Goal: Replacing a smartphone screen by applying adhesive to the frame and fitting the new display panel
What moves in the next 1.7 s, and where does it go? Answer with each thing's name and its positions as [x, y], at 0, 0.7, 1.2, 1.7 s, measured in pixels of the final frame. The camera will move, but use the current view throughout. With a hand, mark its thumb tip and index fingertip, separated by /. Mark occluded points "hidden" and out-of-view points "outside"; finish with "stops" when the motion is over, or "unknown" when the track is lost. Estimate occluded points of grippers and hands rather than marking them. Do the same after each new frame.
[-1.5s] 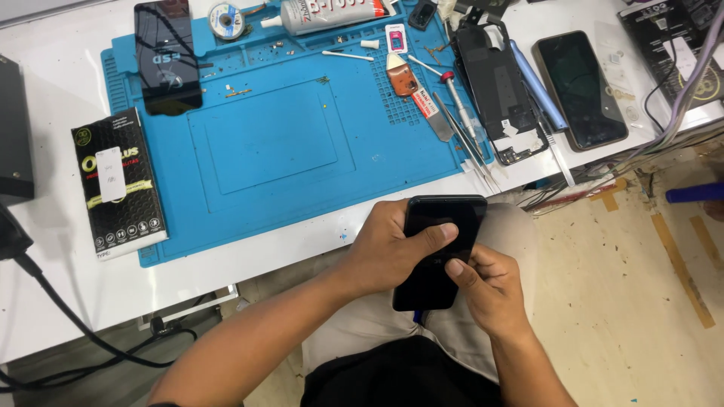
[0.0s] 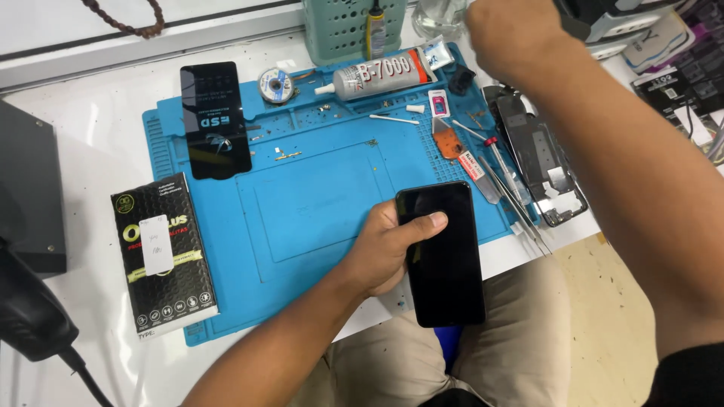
crumpled white tissue: hidden [500, 73] [503, 52] hidden
right hand: [494, 39]/[487, 39] [517, 83]/[502, 62] [514, 38]/[526, 61] outside

